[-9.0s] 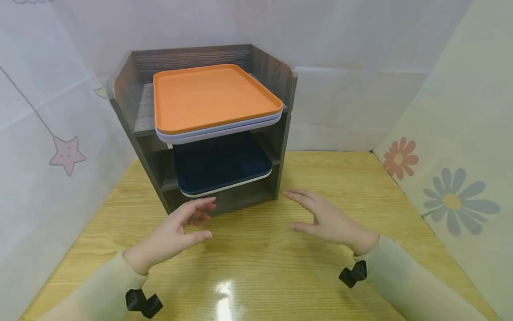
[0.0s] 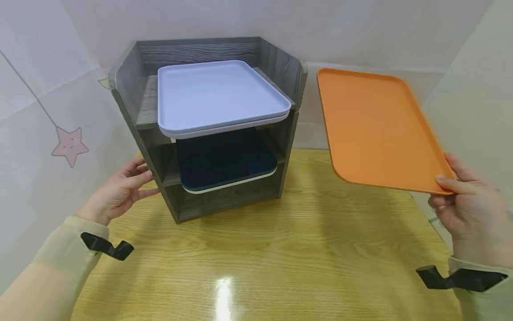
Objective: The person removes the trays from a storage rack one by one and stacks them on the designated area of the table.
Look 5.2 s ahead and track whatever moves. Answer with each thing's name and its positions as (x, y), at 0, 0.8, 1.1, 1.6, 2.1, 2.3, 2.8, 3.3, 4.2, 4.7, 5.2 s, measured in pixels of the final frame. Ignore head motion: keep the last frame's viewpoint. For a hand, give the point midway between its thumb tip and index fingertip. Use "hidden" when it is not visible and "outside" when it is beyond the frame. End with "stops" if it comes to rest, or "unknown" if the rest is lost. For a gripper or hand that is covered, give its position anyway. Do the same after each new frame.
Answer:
orange plastic tray: (378, 125) (354, 160) (348, 167) (340, 176) (335, 182) (332, 184) (330, 186) (328, 188) stops
right hand: (451, 162) (409, 185) (401, 189) (392, 197) (384, 203) (383, 205) (380, 206) (376, 210) (376, 216) stops

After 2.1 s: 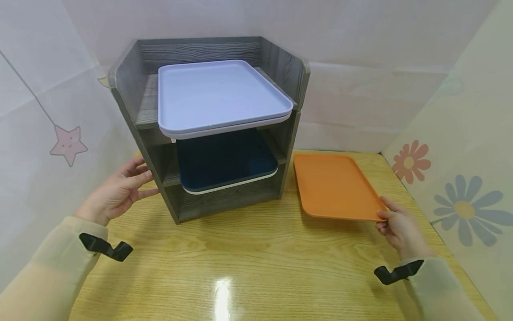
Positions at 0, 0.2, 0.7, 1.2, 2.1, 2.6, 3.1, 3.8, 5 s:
orange plastic tray: (336, 184) (333, 185) (331, 188) (329, 189) (329, 193) stops
right hand: (386, 205) (384, 206) (381, 208) (377, 211) (377, 218) (377, 218) (376, 217) (374, 217) (360, 162)

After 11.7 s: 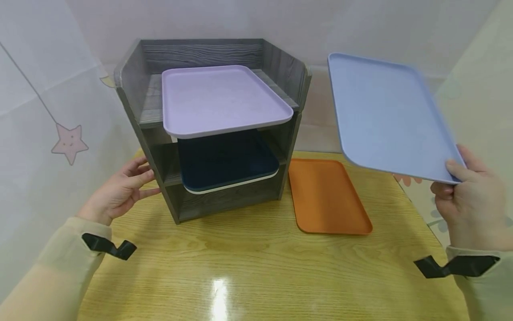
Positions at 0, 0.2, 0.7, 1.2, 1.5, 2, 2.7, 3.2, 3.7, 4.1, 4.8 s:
light blue plastic tray: (390, 113) (383, 126) (368, 146) (360, 161) (357, 168) (349, 180) (332, 188) (330, 189) stops
right hand: (459, 149) (452, 159) (429, 173) (416, 186) (411, 192) (402, 204) (384, 208) (380, 208) (380, 210) (379, 213) (381, 216)

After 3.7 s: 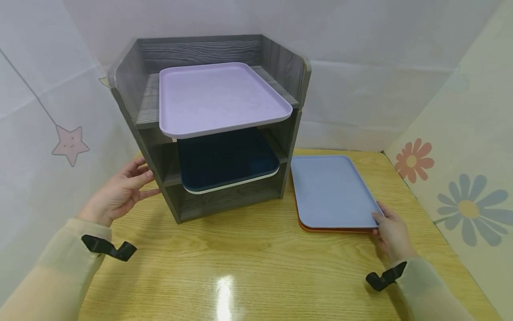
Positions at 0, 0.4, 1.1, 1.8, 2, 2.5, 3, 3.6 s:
right hand: (384, 208) (383, 211) (385, 215) (381, 216) (382, 215) (396, 205) (375, 165) (334, 109)

